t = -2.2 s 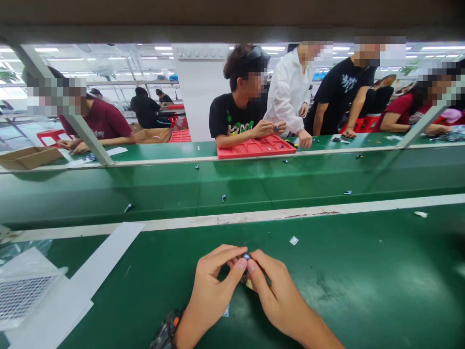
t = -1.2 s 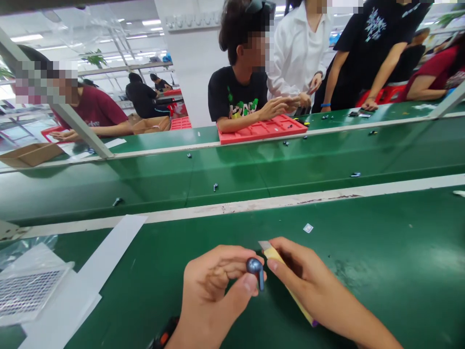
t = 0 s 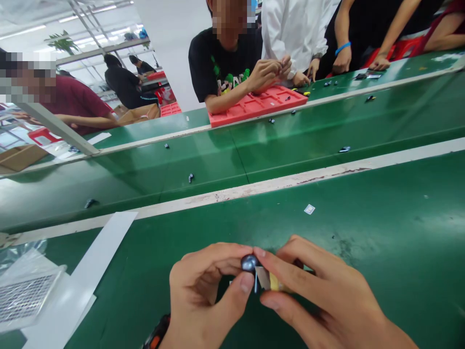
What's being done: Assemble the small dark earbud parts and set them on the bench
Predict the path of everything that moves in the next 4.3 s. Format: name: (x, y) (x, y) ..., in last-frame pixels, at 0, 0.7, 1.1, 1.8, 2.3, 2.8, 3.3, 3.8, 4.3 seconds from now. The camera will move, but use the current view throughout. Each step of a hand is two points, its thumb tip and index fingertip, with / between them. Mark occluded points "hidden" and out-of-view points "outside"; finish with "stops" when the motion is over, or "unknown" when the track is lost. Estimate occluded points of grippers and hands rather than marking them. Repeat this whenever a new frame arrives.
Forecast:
dark blue earbud: (251, 267) (251, 266) (251, 266) (249, 267) (244, 267) (260, 267) (257, 256) (251, 253) (230, 248)
yellow utility knife: (273, 281) (274, 281) (273, 281) (272, 280) (274, 244) (268, 240) (268, 240) (268, 240) (277, 244)
left hand: (253, 273)/(260, 254) (251, 274)/(259, 254) (251, 276)/(260, 258) (246, 277)/(257, 256) (240, 272)/(249, 255) (255, 277)/(269, 259) (250, 254)/(266, 253) (252, 257)/(259, 248) (230, 250)/(238, 238)
right hand: (268, 290)/(249, 265) (269, 288)/(248, 258) (269, 287)/(247, 257) (268, 286)/(248, 257) (272, 246)/(264, 236) unknown

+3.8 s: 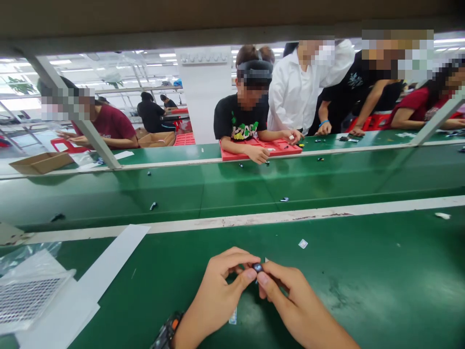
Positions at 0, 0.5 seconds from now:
dark blue earbud: (257, 269) (243, 259)
yellow utility knife: (267, 261) (277, 271)
left hand: (258, 269)/(264, 264) (243, 260)/(249, 252)
right hand: (257, 273)/(261, 295) (284, 275)/(284, 282)

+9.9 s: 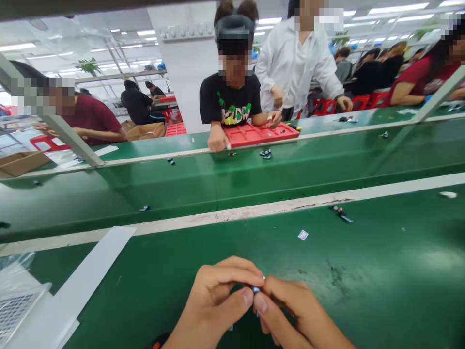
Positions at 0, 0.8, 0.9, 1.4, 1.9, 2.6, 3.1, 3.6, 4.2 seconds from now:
dark blue earbud: (256, 291) (208, 316) (203, 318) (176, 332) (225, 202) (193, 209) stops
dark blue earbud: (341, 213) (341, 213) (341, 213) (341, 213) (341, 213) (296, 218) (244, 259) (250, 266) (248, 262)
left hand: (259, 291)/(268, 286) (217, 294)/(244, 307) (217, 295)/(246, 301) (230, 302)/(245, 294) (214, 260)/(216, 274) (243, 260)/(250, 258) (233, 260)/(244, 252) (237, 267)/(252, 264) (248, 272)/(255, 269)
right hand: (255, 295)/(261, 327) (243, 303)/(239, 309) (242, 305)/(239, 311) (246, 280)/(245, 292) (229, 198)/(233, 188) (298, 218)/(297, 223) (241, 269)/(240, 267) (245, 273)/(240, 268) (251, 277)/(246, 264)

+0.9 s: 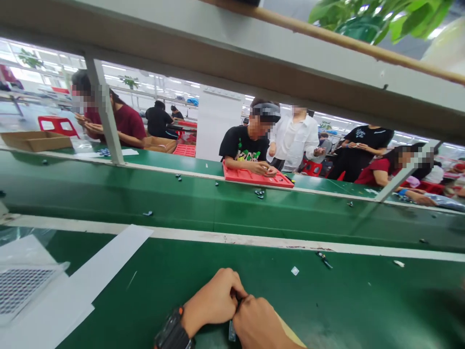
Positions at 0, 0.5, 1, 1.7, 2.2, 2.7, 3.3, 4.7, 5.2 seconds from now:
dark blue earbud: (249, 290) (229, 297) (266, 219) (250, 218) stops
dark blue earbud: (324, 260) (324, 260) (324, 260) (293, 252) (254, 275) (259, 281) (258, 278) stops
left hand: (230, 301)/(254, 311) (240, 310)/(253, 305) (233, 269)/(234, 280) (259, 272)/(261, 274) (253, 268)/(260, 264) (257, 273)/(269, 272) (265, 278)/(271, 276) (264, 274)/(272, 269) (262, 277)/(271, 270)
right hand: (243, 323)/(239, 330) (251, 296)/(248, 310) (246, 222)/(249, 215) (298, 249)/(295, 255) (265, 271)/(257, 275) (266, 276)/(259, 274) (270, 280)/(263, 273) (276, 274)/(269, 273) (280, 274)/(269, 271)

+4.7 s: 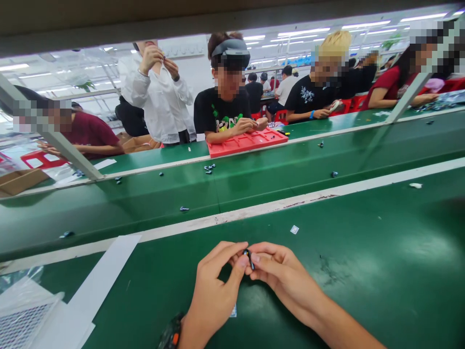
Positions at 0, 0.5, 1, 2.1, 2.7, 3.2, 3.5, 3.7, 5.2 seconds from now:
left hand: (244, 257)/(253, 249) (243, 260)/(251, 251) (249, 257)/(249, 257) (250, 255)/(250, 256) (253, 254)/(251, 255) (251, 260)/(256, 256) (247, 259)/(256, 247) (247, 258)/(255, 248) (249, 262)/(258, 251)

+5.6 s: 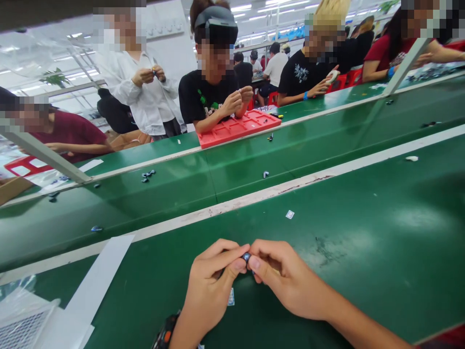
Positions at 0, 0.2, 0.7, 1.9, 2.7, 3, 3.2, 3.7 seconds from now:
yellow utility knife: hidden hidden hidden (279, 267) (258, 275) stops
dark blue earbud: (246, 257) (247, 259) (250, 261) (237, 254) (234, 264) stops
left hand: (246, 260)/(256, 246) (243, 255)/(256, 244) (247, 261)/(259, 247) (236, 255)/(239, 241) (237, 268)/(246, 253) (238, 268)/(246, 250) (236, 263)/(243, 251) (239, 268)/(244, 253)
right hand: (248, 258)/(255, 280) (246, 256)/(252, 284) (248, 258)/(257, 284) (282, 266)/(279, 274) (262, 282)/(238, 262) stops

